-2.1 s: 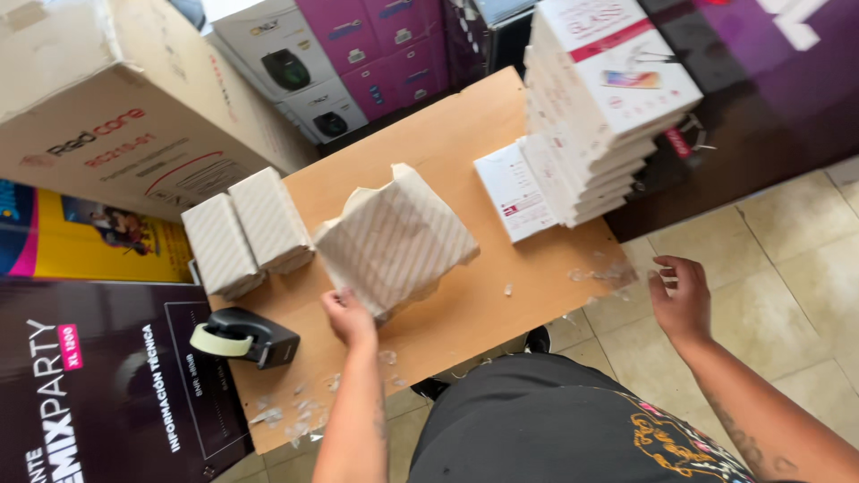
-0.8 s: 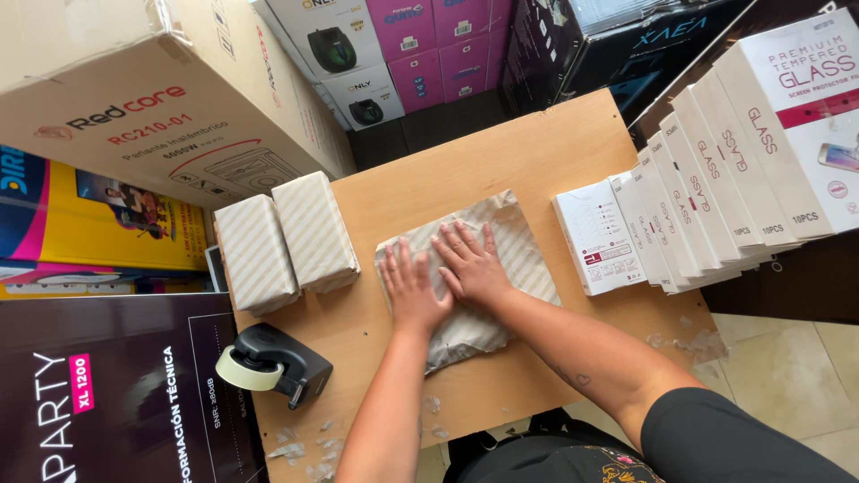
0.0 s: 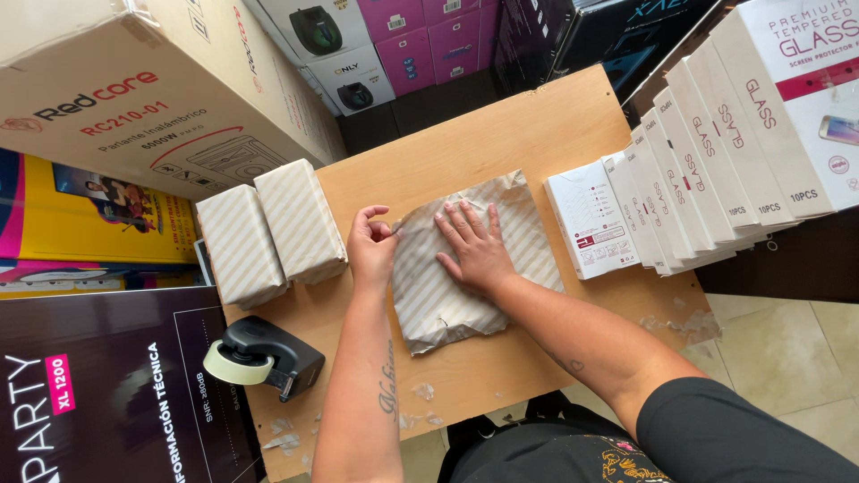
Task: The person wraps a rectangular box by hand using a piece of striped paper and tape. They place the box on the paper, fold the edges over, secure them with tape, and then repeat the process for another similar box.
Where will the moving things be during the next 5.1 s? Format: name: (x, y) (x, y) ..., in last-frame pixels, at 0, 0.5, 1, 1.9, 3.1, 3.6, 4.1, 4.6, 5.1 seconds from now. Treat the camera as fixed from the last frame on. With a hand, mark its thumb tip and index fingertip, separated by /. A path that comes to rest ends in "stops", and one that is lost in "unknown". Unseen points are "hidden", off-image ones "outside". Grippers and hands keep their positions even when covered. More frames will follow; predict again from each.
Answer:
striped wrapping paper sheet: (475, 263) (469, 259) (470, 259) (462, 261) (466, 256) (464, 222) (439, 264) (442, 261) (459, 246)
left hand: (397, 233)/(383, 212) (451, 280)/(432, 252) (459, 289)/(435, 252) (415, 314)/(397, 287) (433, 320)/(420, 313) (461, 326)/(472, 312) (429, 350)/(437, 337) (459, 359)/(434, 329) (458, 350)/(462, 350)
right hand: (437, 256)/(436, 217) (447, 256)/(440, 228) (484, 286)/(481, 251) (494, 287)/(490, 250) (495, 284)/(496, 248) (520, 341)/(512, 332) (525, 366)/(507, 363) (486, 348)/(457, 321) (314, 352)/(314, 341)

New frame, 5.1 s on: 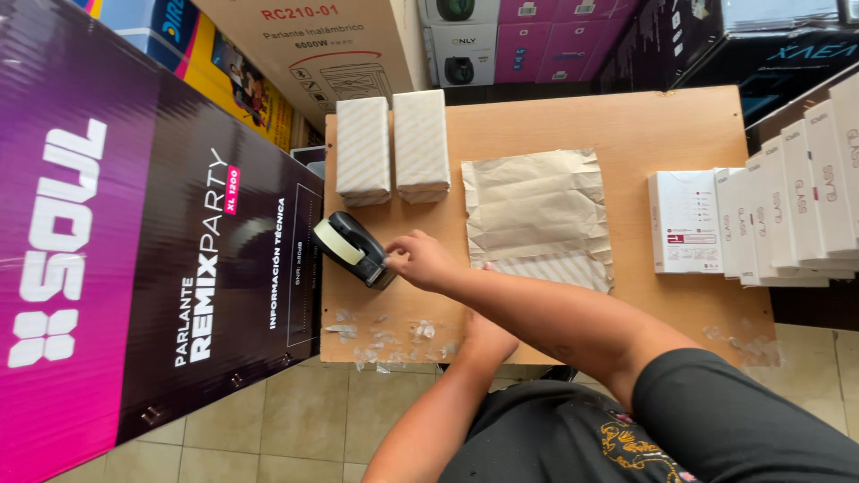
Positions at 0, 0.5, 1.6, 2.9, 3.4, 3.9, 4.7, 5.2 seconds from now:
striped wrapping paper sheet: (537, 223) (537, 229) (539, 226) (547, 229) (583, 246) (789, 374) outside outside
left hand: (506, 317)/(509, 319) (517, 314)/(507, 283) (518, 323)/(505, 286) (537, 322)/(510, 268) (540, 318)/(537, 296) (585, 290)/(603, 279) unknown
right hand: (393, 265)/(394, 258) (386, 279)/(394, 283) (489, 261)/(489, 257) (566, 301)/(583, 261) (632, 308)/(626, 292) (769, 364)/(770, 358) unknown

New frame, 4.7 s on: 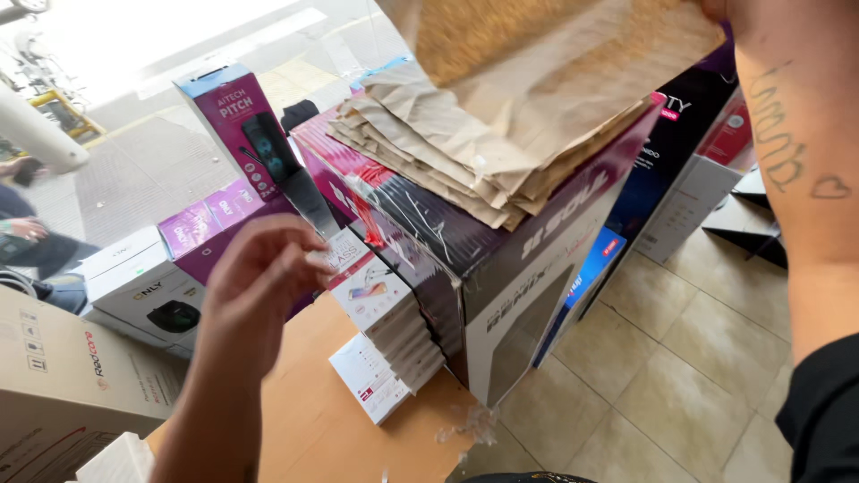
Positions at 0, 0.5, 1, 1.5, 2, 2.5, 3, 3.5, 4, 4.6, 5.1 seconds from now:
striped wrapping paper sheet: (460, 190) (520, 97) (428, 155) (428, 155) (428, 155) hidden hidden hidden hidden hidden hidden
small stack of tempered glass boxes, front cover up: (362, 282) (362, 282) (362, 282) (362, 282) (362, 296) (360, 387) (381, 381) (372, 370) (369, 379) stops
tall stack of tempered glass boxes, back cover up: (409, 349) (409, 349) (409, 349) (409, 349) (409, 349) (409, 349) (409, 349) (409, 349) (380, 306) (383, 310) (363, 297)
left hand: (291, 247)/(303, 213) (254, 476)/(260, 462) (338, 431)/(337, 425) (263, 258)/(281, 252) (290, 273)/(315, 265) (300, 364)/(316, 355) (319, 389)/(325, 383) (312, 373)/(326, 366) (309, 246)/(340, 271) (354, 257)/(376, 289) (253, 316)/(290, 330)

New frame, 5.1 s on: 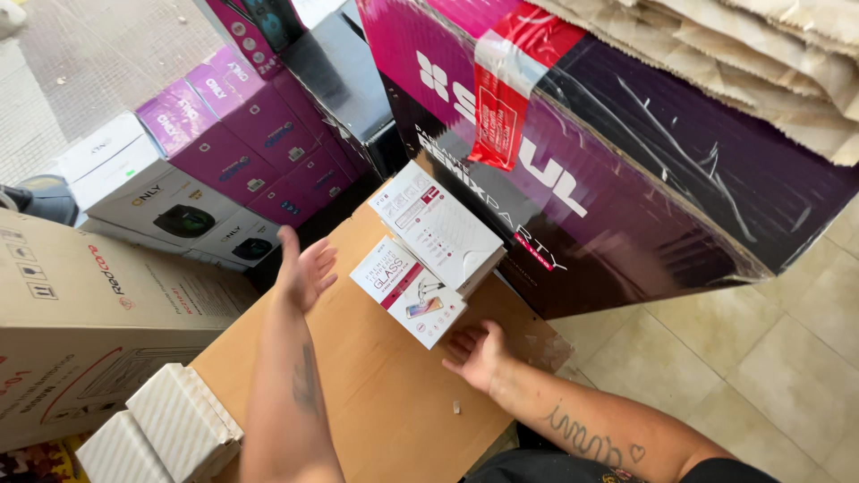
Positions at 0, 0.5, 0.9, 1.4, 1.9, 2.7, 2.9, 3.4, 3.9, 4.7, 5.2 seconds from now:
small stack of tempered glass boxes, front cover up: (408, 293) (399, 281) (390, 286) stops
box wrapped in striped paper: (184, 419) (184, 419) (184, 419) (184, 419) (200, 410) outside outside outside hidden outside outside
left hand: (282, 237)/(322, 247) (362, 302)/(366, 281) (340, 329)/(342, 317) outside outside outside outside outside outside outside outside
right hand: (485, 325)/(468, 329) (460, 319)/(446, 316) (483, 371)/(467, 366) (276, 395)/(289, 386) (273, 391)/(282, 358) (489, 457)/(483, 414) (510, 457)/(502, 417) outside/(427, 471) outside outside outside

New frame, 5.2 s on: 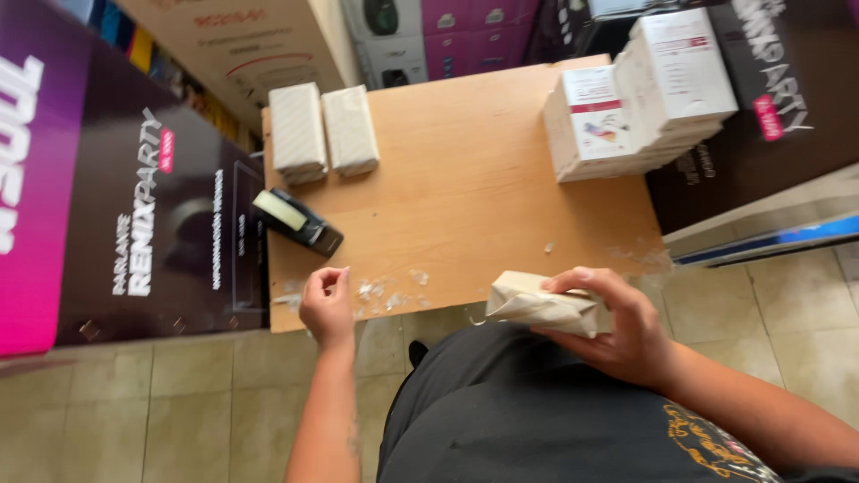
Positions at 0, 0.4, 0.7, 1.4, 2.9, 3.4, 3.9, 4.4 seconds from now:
box wrapped in striped paper: (544, 305) (604, 285) (633, 294) (642, 235) (636, 226) (609, 223) (627, 233) (637, 255)
left hand: (349, 271)/(343, 274) (531, 334)/(529, 303) (585, 317)/(580, 309) (588, 333)/(578, 329) (584, 333)/(575, 324) (580, 321)/(570, 322) (588, 340)/(575, 308) (573, 323)/(559, 317)
right hand: (537, 326)/(555, 283) (551, 322)/(576, 291) (569, 328)/(589, 288) (615, 313)/(612, 308) (611, 304)/(595, 319) (597, 306)/(586, 321) (593, 306)/(585, 306) (620, 313)/(597, 297)

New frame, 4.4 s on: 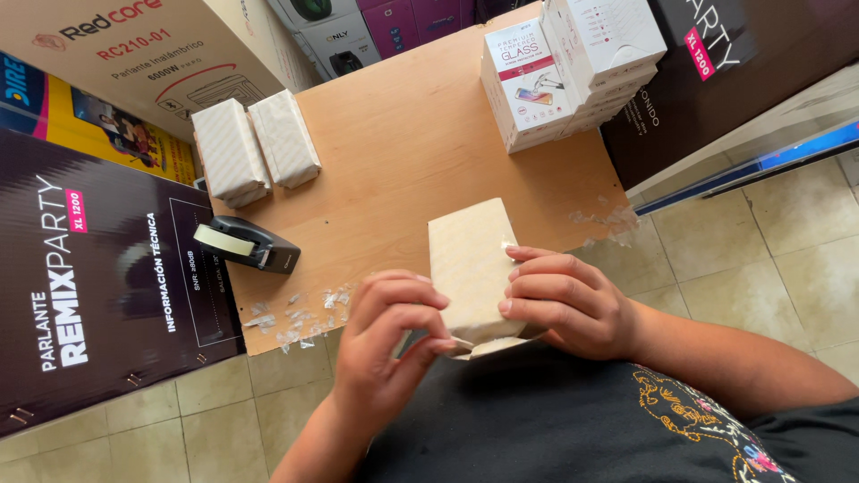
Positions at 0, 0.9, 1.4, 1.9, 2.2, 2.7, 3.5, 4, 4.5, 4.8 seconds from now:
box wrapped in striped paper: (476, 275) (442, 271) (463, 236) (473, 223) (532, 192) (552, 200) (545, 206) (542, 211) (536, 202) (522, 228)
left hand: (464, 336)/(454, 329) (322, 312)/(294, 309) (420, 265)/(442, 239) (494, 264)/(467, 234) (486, 244)/(430, 216) (574, 229)/(528, 187) (535, 210)/(521, 202) (546, 228)/(526, 238) (514, 248)/(504, 254) (421, 269)/(422, 266)
right hand: (509, 318)/(489, 302) (449, 301)/(458, 278) (477, 308)/(466, 306) (537, 251)/(521, 182) (569, 222)/(567, 179) (594, 219)/(589, 189) (585, 226)/(576, 199) (582, 232)/(571, 202) (574, 225)/(566, 192) (562, 238)/(551, 193)

